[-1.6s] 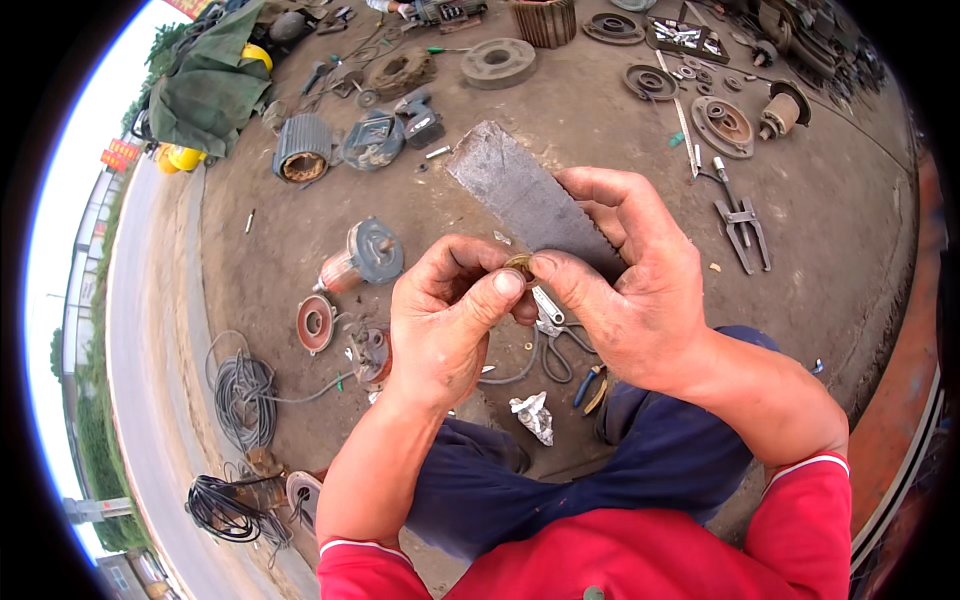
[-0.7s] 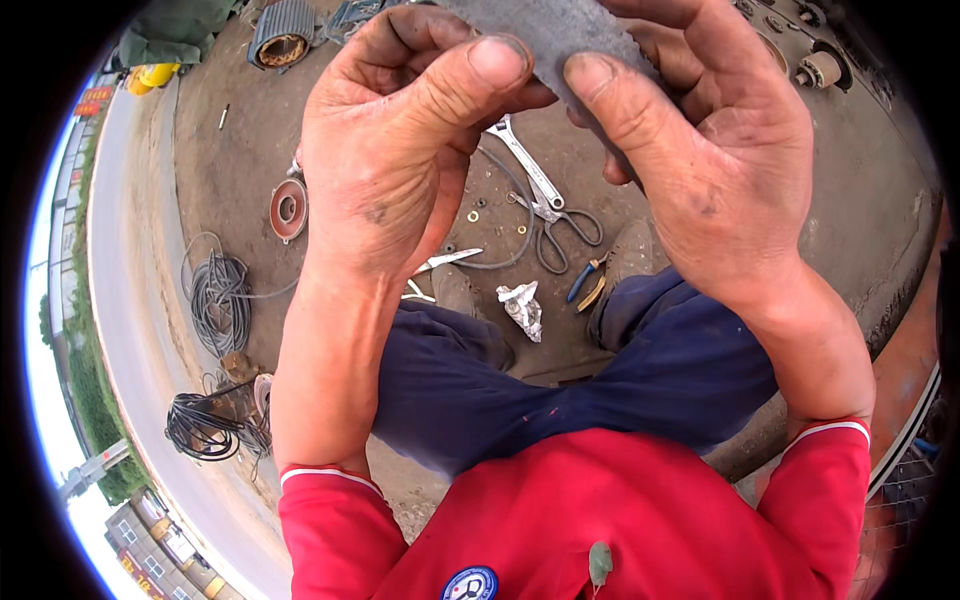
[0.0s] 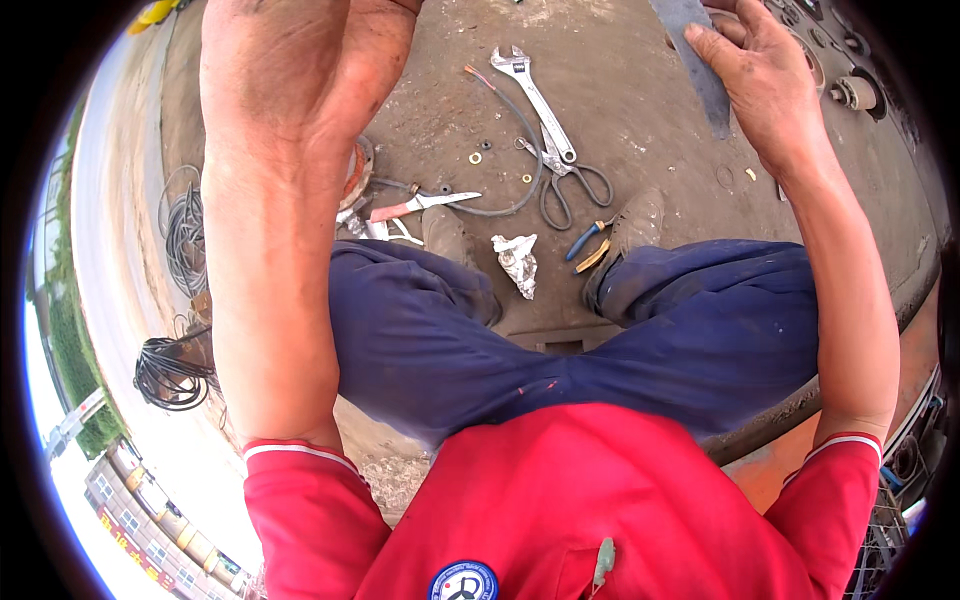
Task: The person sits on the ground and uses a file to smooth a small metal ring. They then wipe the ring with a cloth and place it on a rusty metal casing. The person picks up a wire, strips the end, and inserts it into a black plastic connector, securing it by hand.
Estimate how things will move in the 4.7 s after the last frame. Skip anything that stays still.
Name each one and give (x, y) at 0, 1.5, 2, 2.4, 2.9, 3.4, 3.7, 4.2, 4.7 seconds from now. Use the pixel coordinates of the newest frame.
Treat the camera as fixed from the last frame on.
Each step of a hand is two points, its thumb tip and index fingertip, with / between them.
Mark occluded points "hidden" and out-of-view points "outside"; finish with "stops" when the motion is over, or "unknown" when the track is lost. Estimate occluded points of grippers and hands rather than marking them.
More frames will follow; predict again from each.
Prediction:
broken gray saw blade used as a file: (694, 52) (607, 159) stops
flat brass washer: hidden hidden hidden (271, 353) (269, 374) stops
thin metal ring: hidden hidden hidden hidden hidden (552, 140) (568, 111) (511, 41) hidden
dirty white cloth: (516, 262) (516, 262) (516, 262) (516, 262) (516, 262) (526, 266) (554, 145) (437, 75) (399, 75)
right hand: (685, 17)/outside (533, 146)/(534, 142) (517, 202)/(515, 199) (511, 204)/(509, 201) (541, 141)/(538, 135) (574, 126)/(572, 118) (585, 101)/(580, 99) (535, 42)/(529, 41) outside

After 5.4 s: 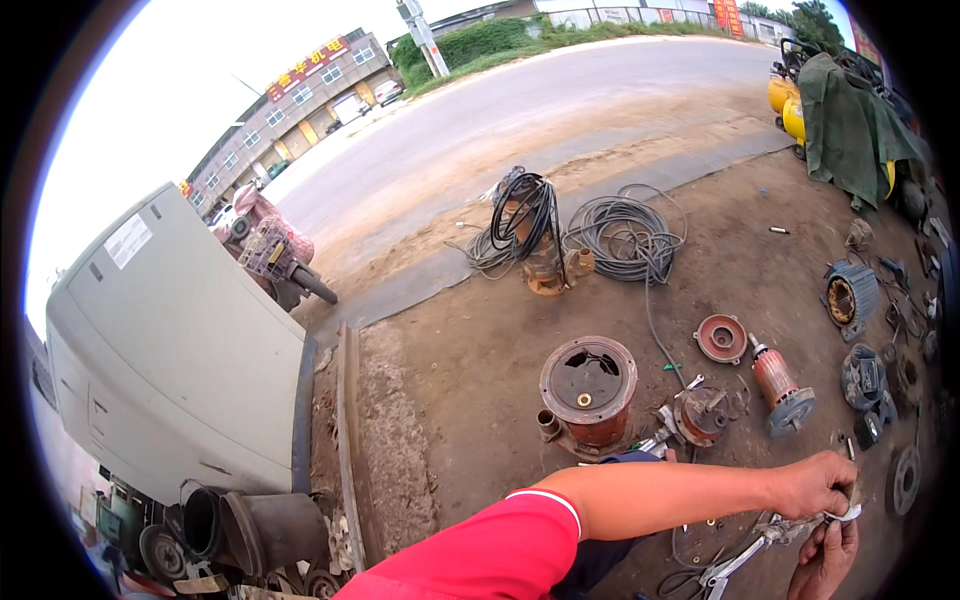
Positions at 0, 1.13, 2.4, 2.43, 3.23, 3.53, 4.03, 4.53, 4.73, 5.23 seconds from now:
thin metal ring: hidden (848, 513) (842, 544) (841, 543) hidden hidden (840, 542) (846, 542) (836, 552) (817, 551)
dirty white cloth: (810, 522) (819, 498) (790, 528) (787, 529) (791, 531) (795, 540) (783, 521) (766, 528) (732, 546) (712, 540)
left hand: (836, 508)/(835, 498) (853, 498)/(852, 501) (843, 531)/(850, 520) (841, 530)/(847, 522) (833, 538)/(840, 537) (836, 535)/(836, 532) (844, 507)/(841, 511) (825, 532)/(822, 531) (796, 556)/(801, 543) (817, 545)/(817, 541)
right hand: (831, 524)/(837, 502) (831, 537)/(853, 522) (844, 554)/(839, 554) (842, 553)/(837, 553) (829, 553)/(824, 560) (823, 555)/(822, 559) (835, 551)/(830, 553) (848, 549)/(838, 546) (841, 556)/(829, 553) (818, 563)/(813, 556)

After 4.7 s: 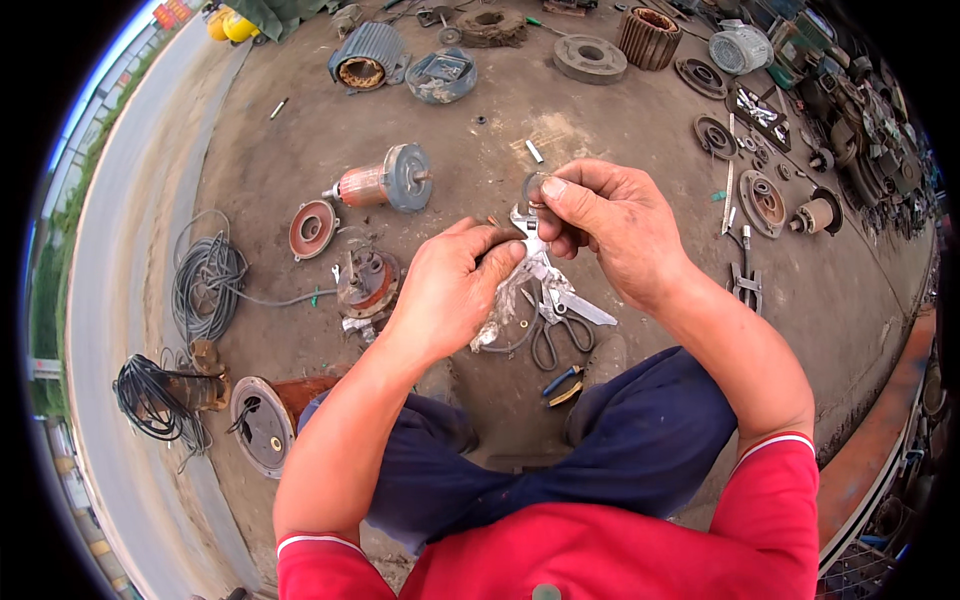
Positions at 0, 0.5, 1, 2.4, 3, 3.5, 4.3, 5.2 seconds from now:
broken gray saw blade used as a file: (588, 309) (588, 309) (588, 309) (578, 310) (590, 254) (561, 236) (515, 239) (534, 236)
thin metal ring: (538, 189) (512, 227) (523, 224) (497, 246) (478, 217) (482, 180) hidden hidden
dirty white cloth: (516, 288) (500, 314) stops
left hand: (515, 252)/(507, 237) (498, 227)/(497, 222) (510, 244)/(511, 231) (481, 241)/(481, 241) (465, 224)/(469, 227) (473, 190)/(479, 190) (486, 242)/(477, 231) (514, 266)/(500, 245)
right hand: (549, 182)/(534, 202) (533, 229)/(519, 234) (534, 212)/(526, 208) (588, 325)/(591, 311) (588, 270)/(593, 256) (567, 257)/(568, 221) (521, 295)/(529, 242) (542, 292)/(558, 249)

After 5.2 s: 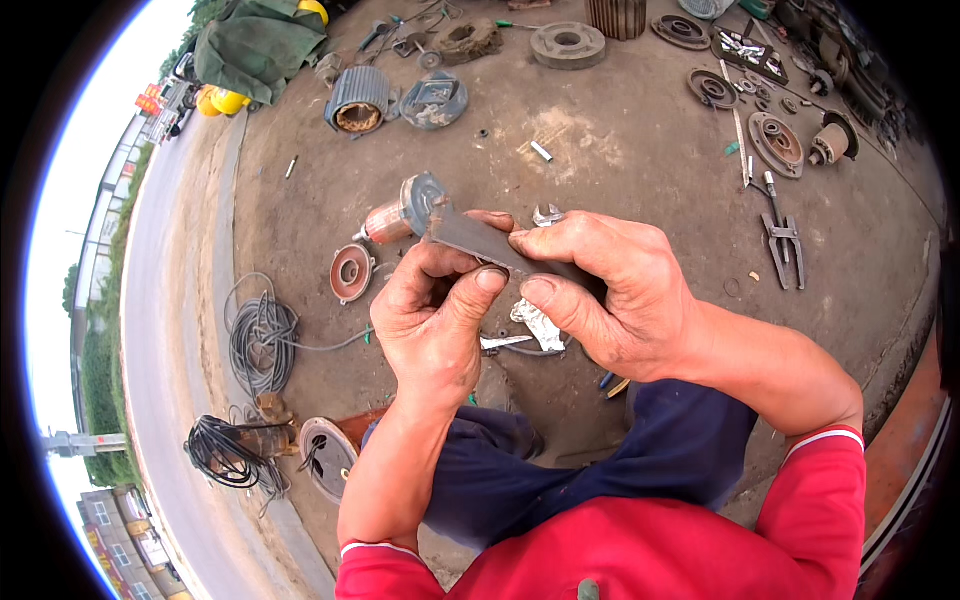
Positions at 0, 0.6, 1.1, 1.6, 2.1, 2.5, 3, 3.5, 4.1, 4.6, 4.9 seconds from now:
broken gray saw blade used as a file: (502, 250) (502, 251) (493, 261) (494, 245) (492, 241) (545, 164) (546, 177) (525, 228) (525, 255) (542, 235) (550, 221)
thin metal ring: hidden hidden (485, 232) (485, 229) (485, 226) (485, 224) (522, 231) (493, 225) (501, 248) (510, 238) (506, 223)
left hand: (496, 281)/(480, 264) (491, 268)/(477, 255) (481, 268)/(472, 234) (469, 267)/(462, 230) (476, 262)/(466, 254) (474, 242)/(474, 231) (524, 257)/(513, 245) (490, 247)/(481, 240) (500, 271)/(488, 260) (506, 258)/(496, 251) (498, 246)/(492, 238)
right hand: (527, 299)/(530, 256) (528, 295)/(532, 253) (520, 303)/(522, 258) (515, 291)/(522, 252) (509, 280)/(519, 243) (561, 179)/(543, 170) (539, 236)/(530, 199) (543, 251)/(530, 222) (554, 280)/(546, 257) (562, 277)/(549, 249) (561, 246)/(566, 224)

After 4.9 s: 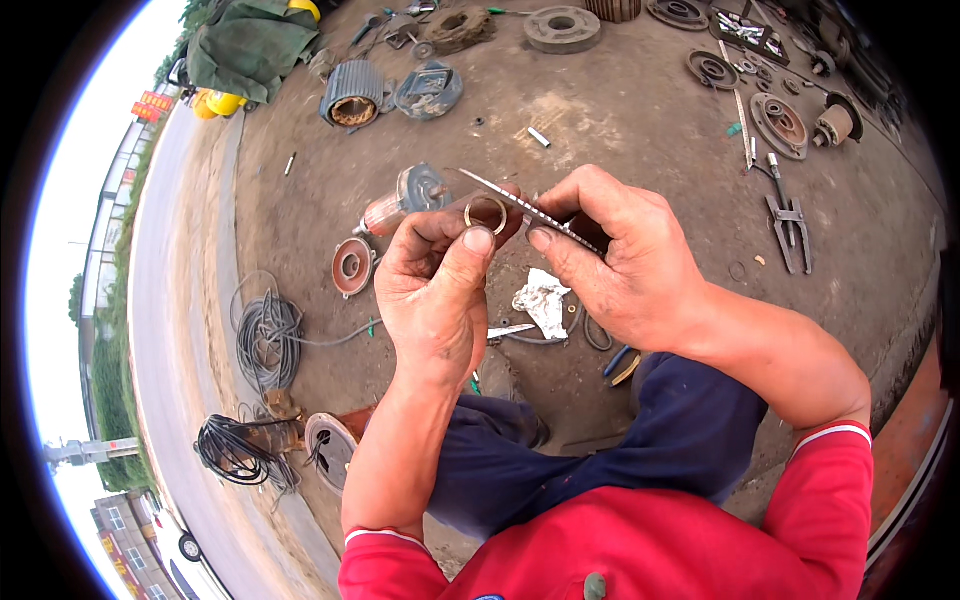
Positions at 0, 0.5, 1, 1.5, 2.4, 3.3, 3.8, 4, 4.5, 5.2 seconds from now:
broken gray saw blade used as a file: (533, 211) (539, 182) (526, 213) (516, 231) (519, 223) (579, 162) (615, 211) (626, 227) (647, 262) (647, 262)
thin metal ring: (485, 216) (525, 219) (492, 224) (475, 234) (481, 215) (445, 241) (416, 195) hidden hidden hidden
dirty white cloth: (542, 301) (542, 301) (542, 301) (542, 301) (542, 301) (542, 301) (542, 301) (542, 301) (491, 222) (454, 250)
left hand: (477, 240)/(471, 231) (533, 251)/(520, 208) (486, 253)/(476, 199) (465, 262)/(456, 202) (477, 251)/(472, 195) (427, 190)/(431, 183) (447, 224)/(431, 210) (459, 227)/(438, 211) (451, 210)/(437, 196) (511, 282)/(479, 229)
right hand: (544, 236)/(549, 213) (538, 235)/(538, 196) (547, 243)/(548, 229) (545, 258)/(545, 245) (546, 253)/(557, 242) (574, 206)/(585, 206) (570, 318)/(559, 312) (560, 313)/(551, 305) (520, 175)/(518, 164) (521, 240)/(505, 226)

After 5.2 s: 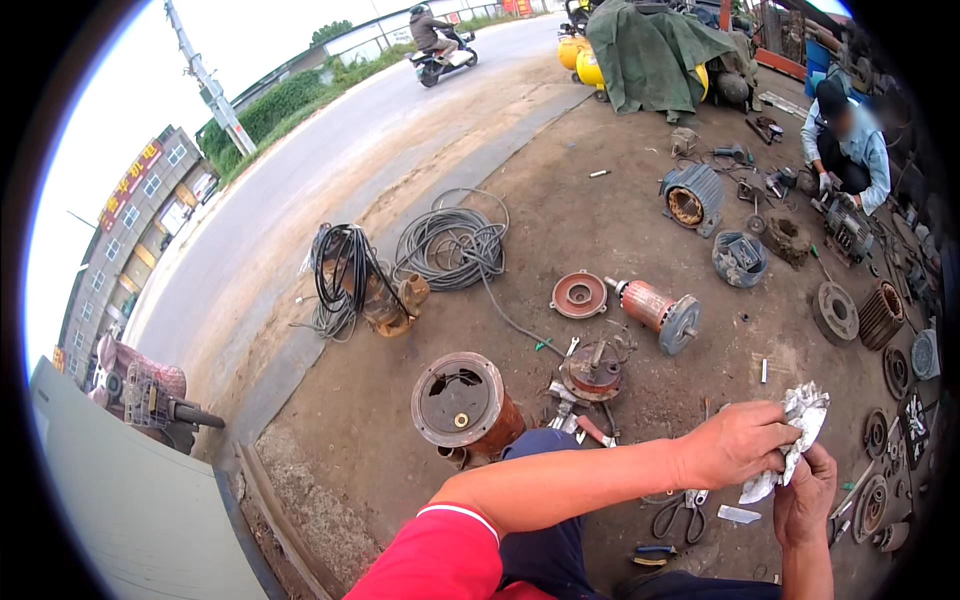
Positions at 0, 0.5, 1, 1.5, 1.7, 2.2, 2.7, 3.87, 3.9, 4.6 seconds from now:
dirty white cloth: (790, 435) (766, 459) (784, 481) (794, 472) (823, 441) (810, 441) (803, 447) (784, 462) (782, 463) (801, 450)
left hand: (775, 467)/(795, 435) (783, 432)/(780, 438) (773, 470)/(794, 434) (769, 445)/(797, 433) (783, 446)/(800, 416) (789, 430)/(798, 411) (792, 406)/(798, 399) (787, 443)/(787, 436) (783, 443)/(784, 437) (535, 421)/(537, 397)
right hand: (796, 456)/(787, 438) (772, 459)/(781, 439) (786, 456)/(780, 440) (787, 454)/(785, 439) (821, 428)/(818, 412) (805, 439)/(813, 429) (795, 437)/(802, 421) (799, 451)/(800, 429) (798, 450)/(796, 429) (821, 431)/(822, 423)

